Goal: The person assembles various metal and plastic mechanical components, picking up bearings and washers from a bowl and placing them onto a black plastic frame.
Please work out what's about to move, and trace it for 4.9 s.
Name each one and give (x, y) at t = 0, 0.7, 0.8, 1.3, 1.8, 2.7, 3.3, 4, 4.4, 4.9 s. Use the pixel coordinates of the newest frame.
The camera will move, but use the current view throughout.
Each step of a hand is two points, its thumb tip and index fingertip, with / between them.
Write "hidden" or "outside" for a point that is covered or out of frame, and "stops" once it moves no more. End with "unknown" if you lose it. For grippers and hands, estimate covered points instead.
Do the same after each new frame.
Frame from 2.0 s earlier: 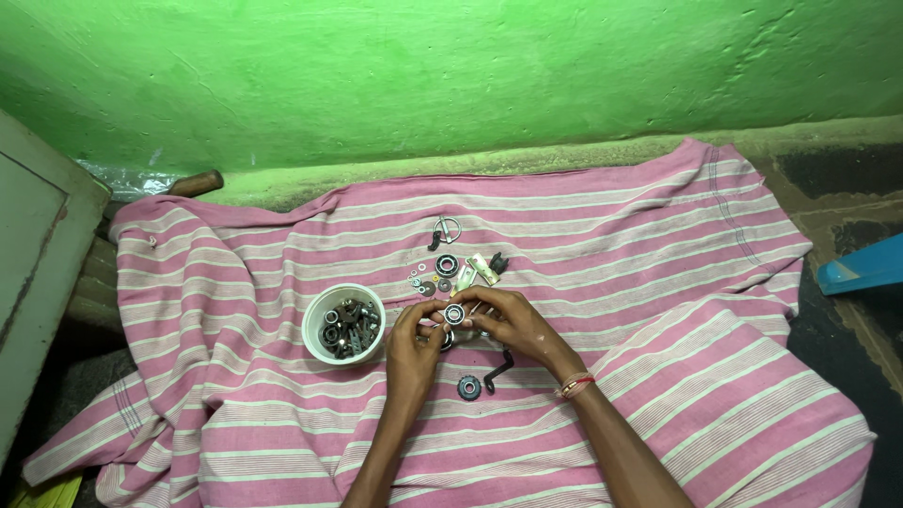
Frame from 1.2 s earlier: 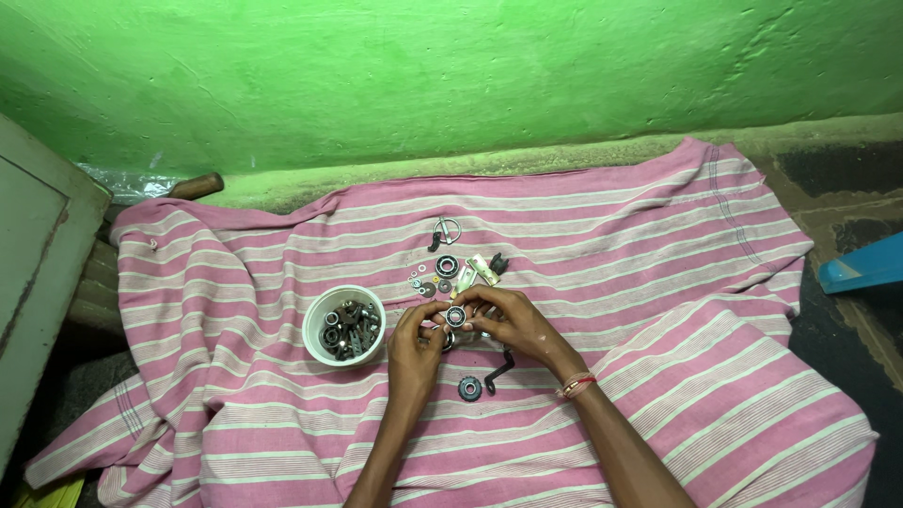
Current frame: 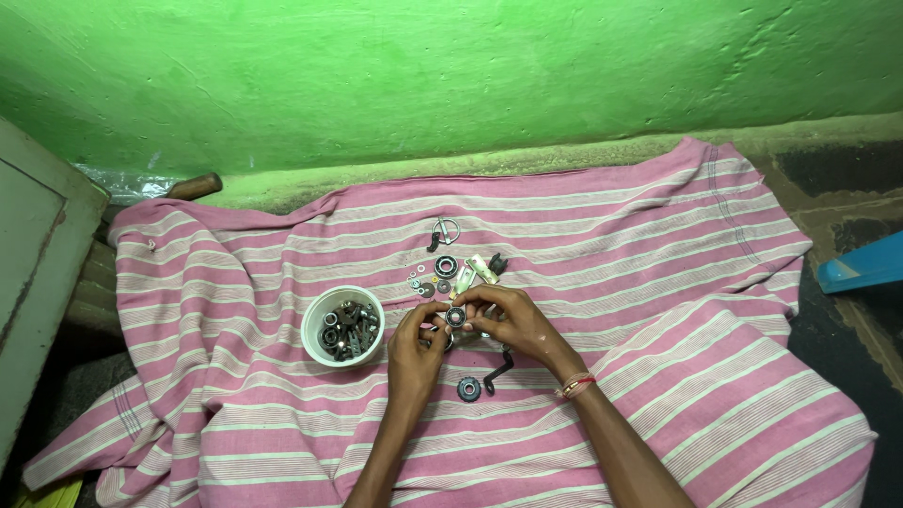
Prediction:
small steel ball bearing: (456, 316) (456, 316) (455, 317) (455, 318) (456, 317) (454, 317) (456, 319) (457, 316) (452, 312) (407, 290)
left hand: (447, 331)/(447, 308) (446, 331)/(446, 307) (447, 331)/(446, 308) (450, 334)/(447, 308) (449, 336)/(448, 308) (456, 333)/(446, 308) (453, 336)/(449, 308) (454, 332)/(450, 307) (449, 328)/(445, 301) (408, 309)/(399, 280)

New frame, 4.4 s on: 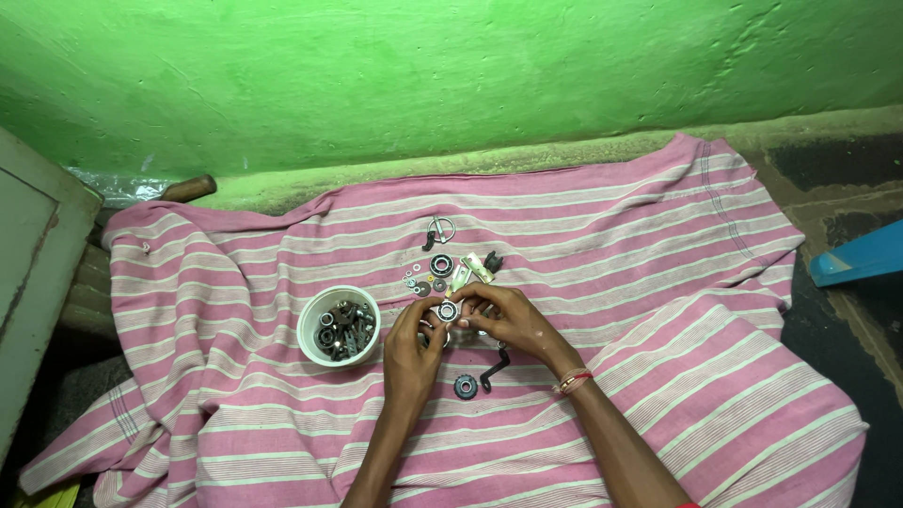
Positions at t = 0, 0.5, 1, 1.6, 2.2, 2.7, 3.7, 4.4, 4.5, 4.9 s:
small steel ball bearing: (447, 310) (401, 289) (319, 298) hidden hidden hidden hidden hidden hidden hidden
left hand: (445, 326)/(441, 299) (402, 307)/(394, 279) (318, 311)/(306, 290) (332, 311)/(329, 298) (439, 327)/(439, 311) (439, 332)/(439, 312) (440, 340)/(435, 315) (436, 350)/(432, 319) stops
right hand: (464, 321)/(453, 303) (462, 320)/(456, 307) (465, 314)/(458, 308) (466, 315)/(460, 309) (465, 319)/(459, 310) (471, 307)/(464, 303) (475, 316)/(475, 307) (481, 312)/(483, 303) (480, 311)/(483, 302) (475, 314)/(474, 304)

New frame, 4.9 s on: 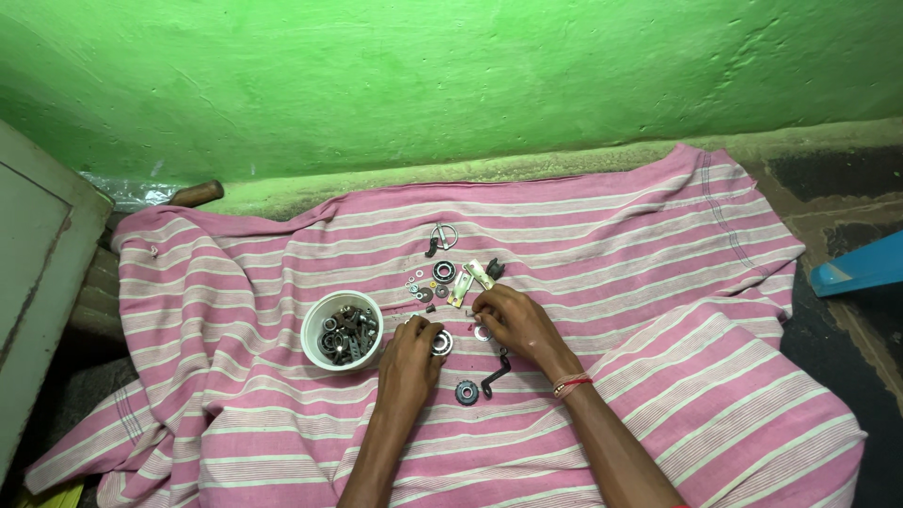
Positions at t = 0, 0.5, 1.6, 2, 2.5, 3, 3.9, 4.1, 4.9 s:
large open ball bearing: (440, 341) (448, 331) (454, 317) stops
left hand: (441, 359)/(439, 324) (449, 349)/(446, 314) (447, 336)/(443, 302) (446, 335)/(443, 302) (446, 335)/(443, 304) (446, 336)/(442, 305) (444, 335)/(441, 304) (444, 335)/(441, 305) (439, 322)/(439, 310)
right hand: (479, 321)/(477, 310) (464, 339)/(454, 316) (467, 330)/(456, 299) (463, 332)/(456, 299) (466, 332)/(456, 301) (467, 332)/(455, 300) (467, 331)/(455, 299) (466, 330)/(456, 298) (468, 321)/(459, 310)

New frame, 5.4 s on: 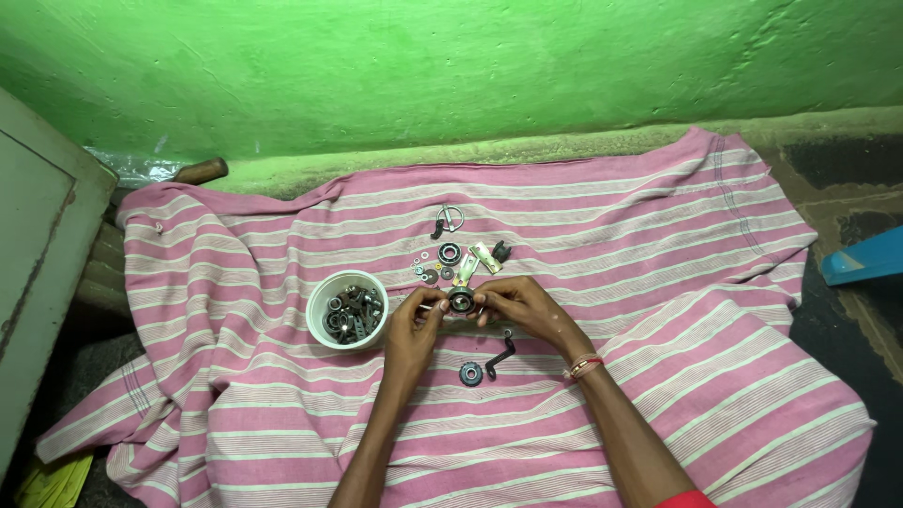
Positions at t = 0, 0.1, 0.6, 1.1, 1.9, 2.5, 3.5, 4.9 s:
left hand: (445, 304)/(448, 299) (445, 304)/(446, 299) (449, 310)/(449, 287) (456, 320)/(453, 290) (457, 319)/(453, 291) (459, 320)/(452, 295) (459, 320)/(453, 294) (457, 328)/(456, 285)

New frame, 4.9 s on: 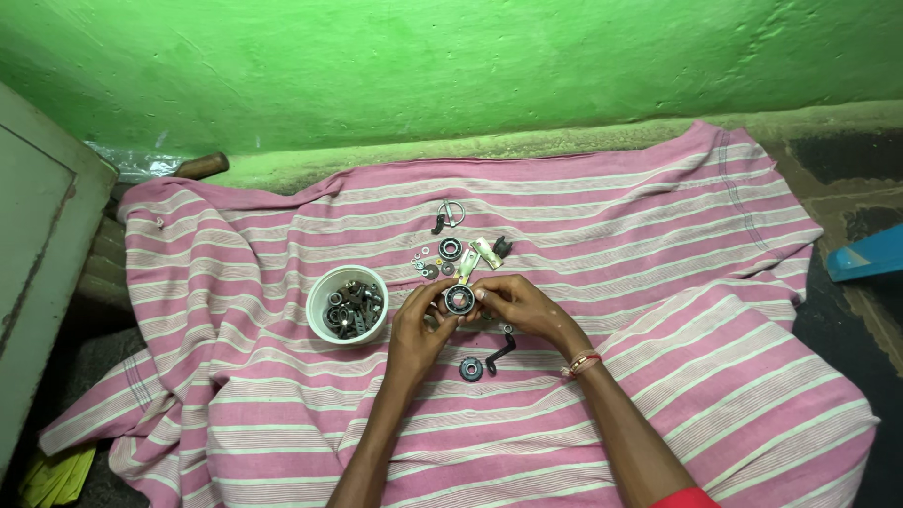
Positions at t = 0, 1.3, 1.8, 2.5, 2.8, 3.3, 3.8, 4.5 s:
large open ball bearing: (459, 299) (345, 261) (340, 287) (339, 293) stops
left hand: (457, 322)/(455, 278) (361, 286)/(334, 252) (352, 308)/(328, 275) (343, 316)/(328, 279) (339, 317)/(325, 277) (340, 312)/(325, 277) (342, 289)/(336, 266) (446, 322)/(435, 285)

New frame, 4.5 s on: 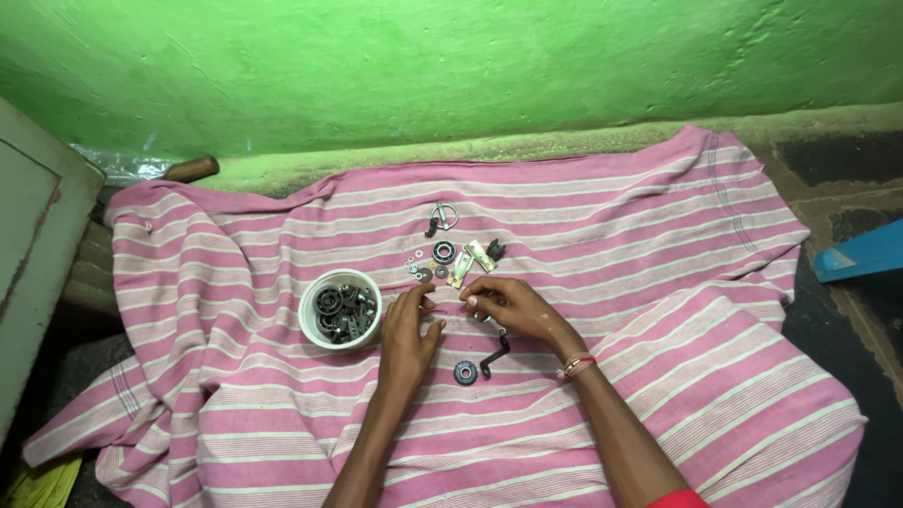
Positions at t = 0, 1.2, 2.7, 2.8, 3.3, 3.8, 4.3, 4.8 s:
plain steel ring: hidden (422, 331) (440, 321) (442, 317) (449, 306) (446, 302) stops
left hand: (442, 325)/(431, 287) (406, 339)/(427, 295) (432, 330)/(438, 305) (435, 327)/(439, 301) (443, 323)/(439, 290) (441, 319)/(438, 284) stops
right hand: (470, 301)/(463, 299) (471, 302)/(464, 300) (462, 320)/(454, 313) (465, 315)/(456, 308) (467, 311)/(455, 295) stops

